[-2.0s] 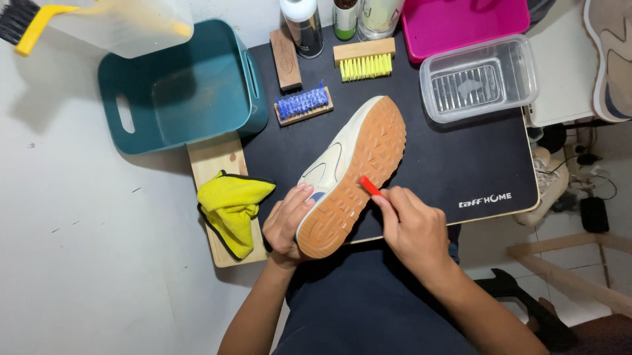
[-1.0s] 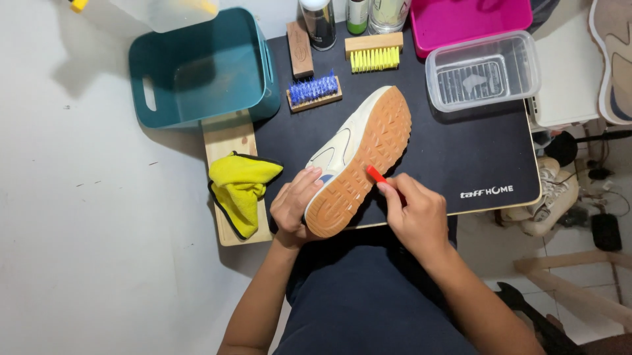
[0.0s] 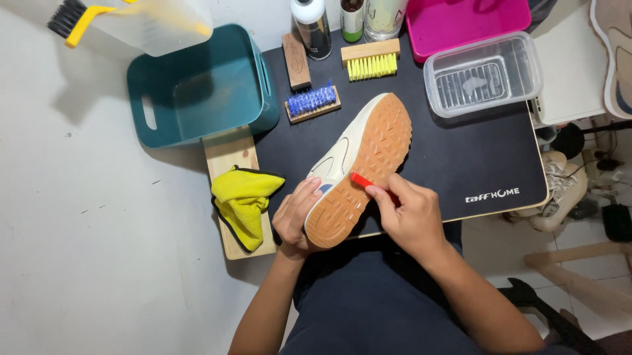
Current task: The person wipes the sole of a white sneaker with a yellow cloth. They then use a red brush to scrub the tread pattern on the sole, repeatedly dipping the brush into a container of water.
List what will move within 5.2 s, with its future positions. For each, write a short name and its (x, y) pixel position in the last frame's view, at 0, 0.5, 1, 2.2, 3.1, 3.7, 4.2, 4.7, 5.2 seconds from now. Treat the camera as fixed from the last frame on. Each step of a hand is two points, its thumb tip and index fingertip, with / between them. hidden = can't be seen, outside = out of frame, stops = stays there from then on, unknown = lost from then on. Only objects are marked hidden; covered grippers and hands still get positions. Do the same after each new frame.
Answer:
red wire brush: (366, 183) (379, 179) (392, 170) (354, 218) (359, 215) (363, 200) (371, 181) (383, 169) (409, 153)
right hand: (372, 187)/(378, 196) (382, 183)/(390, 190) (399, 175)/(404, 184) (354, 217)/(365, 221) (358, 212)/(369, 214) (365, 196)/(379, 199) (374, 181)/(386, 185) (385, 169)/(402, 173) (414, 151)/(429, 159)

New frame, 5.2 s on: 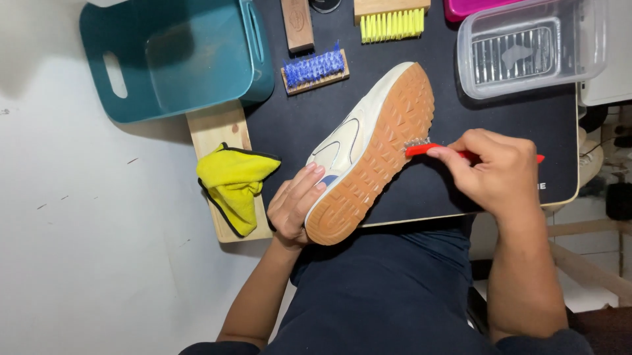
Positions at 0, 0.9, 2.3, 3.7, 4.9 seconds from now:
red wire brush: (431, 148) (416, 156) (390, 186) (354, 219) (424, 153)
left hand: (331, 221)/(324, 186) (319, 207)/(321, 183) (331, 223)/(326, 186) stops
right hand: (436, 146)/(454, 157) (416, 156)/(438, 163) (392, 188)/(408, 193) (353, 220)/(377, 224) (431, 150)/(446, 161)

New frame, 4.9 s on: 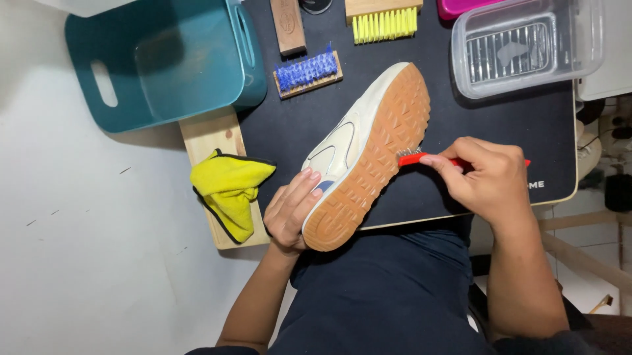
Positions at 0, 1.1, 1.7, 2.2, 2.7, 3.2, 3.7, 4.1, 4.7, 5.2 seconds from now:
red wire brush: (421, 157) (389, 196) (348, 230) (347, 227) (349, 229) (347, 232) (357, 228) (356, 231) (383, 181) (394, 163)
left hand: (327, 228)/(322, 193) (326, 227)/(320, 191) (327, 226)/(321, 191) (326, 226)/(320, 191) (324, 227)/(321, 192) (314, 222)/(317, 190) (327, 226)/(322, 191) (327, 224)/(322, 191) (314, 212)/(316, 187) (314, 216)/(316, 188)
right hand: (428, 154)/(444, 164) (390, 193)/(382, 179) (351, 231)/(361, 232) (350, 227)/(353, 226) (355, 227)/(348, 224) (349, 235)/(358, 229) (356, 226)/(367, 227) (354, 230)/(369, 233) (380, 182)/(412, 192) (395, 160)/(427, 177)

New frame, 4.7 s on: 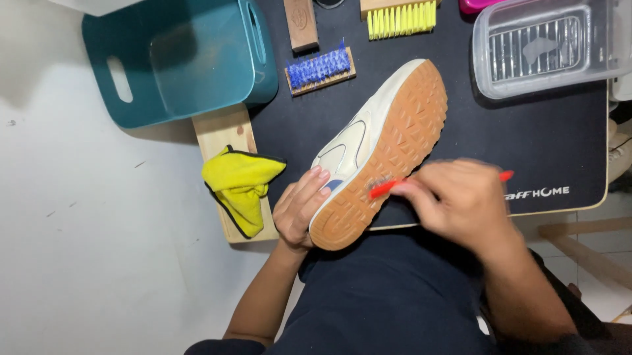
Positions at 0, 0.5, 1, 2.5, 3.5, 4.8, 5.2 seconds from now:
red wire brush: (395, 184) (407, 166) (409, 162) (384, 170) (406, 177) (402, 176) (369, 220)
left hand: (323, 214)/(326, 189) (322, 218)/(325, 190) (321, 217)/(326, 191) (322, 230)/(325, 194) (324, 221)/(326, 194) (320, 225)/(327, 195) (326, 226)/(330, 195)
right hand: (391, 185)/(425, 197) (408, 163)/(441, 181) (412, 158)/(447, 176) (387, 168)/(429, 187) (408, 175)/(440, 188) (394, 182)/(443, 178) (363, 221)/(405, 215)

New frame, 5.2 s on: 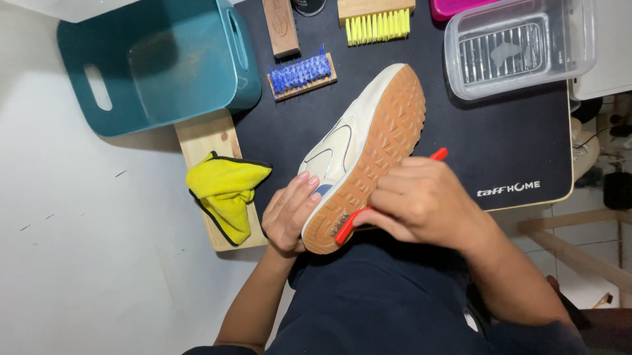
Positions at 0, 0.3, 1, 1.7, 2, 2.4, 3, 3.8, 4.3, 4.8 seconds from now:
red wire brush: (357, 217) (428, 116) (414, 146) (417, 140) (424, 141) (426, 153) (384, 201) (364, 217) (370, 207) (400, 173)
right hand: (350, 218)/(390, 211) (421, 113)/(463, 123) (407, 145)/(441, 148) (420, 138)/(422, 134) (420, 142)/(433, 131) (447, 138)/(433, 142) (384, 206)/(384, 192) (353, 218)/(382, 215) (367, 212)/(393, 205) (394, 182)/(416, 173)

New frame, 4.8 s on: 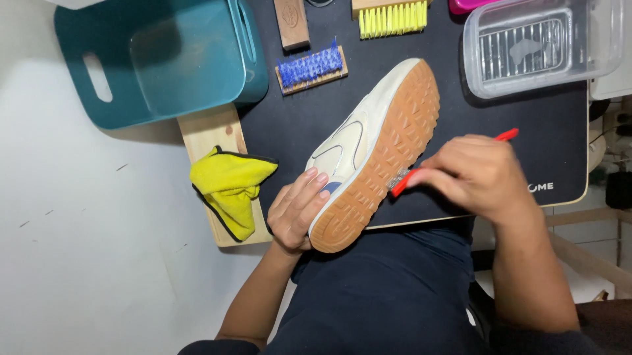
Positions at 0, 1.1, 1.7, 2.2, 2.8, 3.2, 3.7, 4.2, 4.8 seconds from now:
red wire brush: (412, 175) (412, 173) (371, 210) (368, 210) (434, 118) (405, 155) (400, 156) (425, 142) (414, 171)
left hand: (320, 224)/(326, 193) (332, 231)/(329, 196) (320, 230)/(325, 197) (334, 232)/(329, 201) (327, 226)/(328, 197) (323, 221)/(328, 194) (319, 220)/(324, 194) (331, 229)/(329, 195) (332, 233)/(329, 197)
right hand: (405, 185)/(428, 175) (406, 177)/(427, 176) (359, 221)/(402, 212) (357, 217)/(403, 210) (425, 116)/(471, 130) (394, 157)/(437, 167) (390, 155)/(447, 174) (421, 142)/(455, 147) (404, 174)/(437, 176)

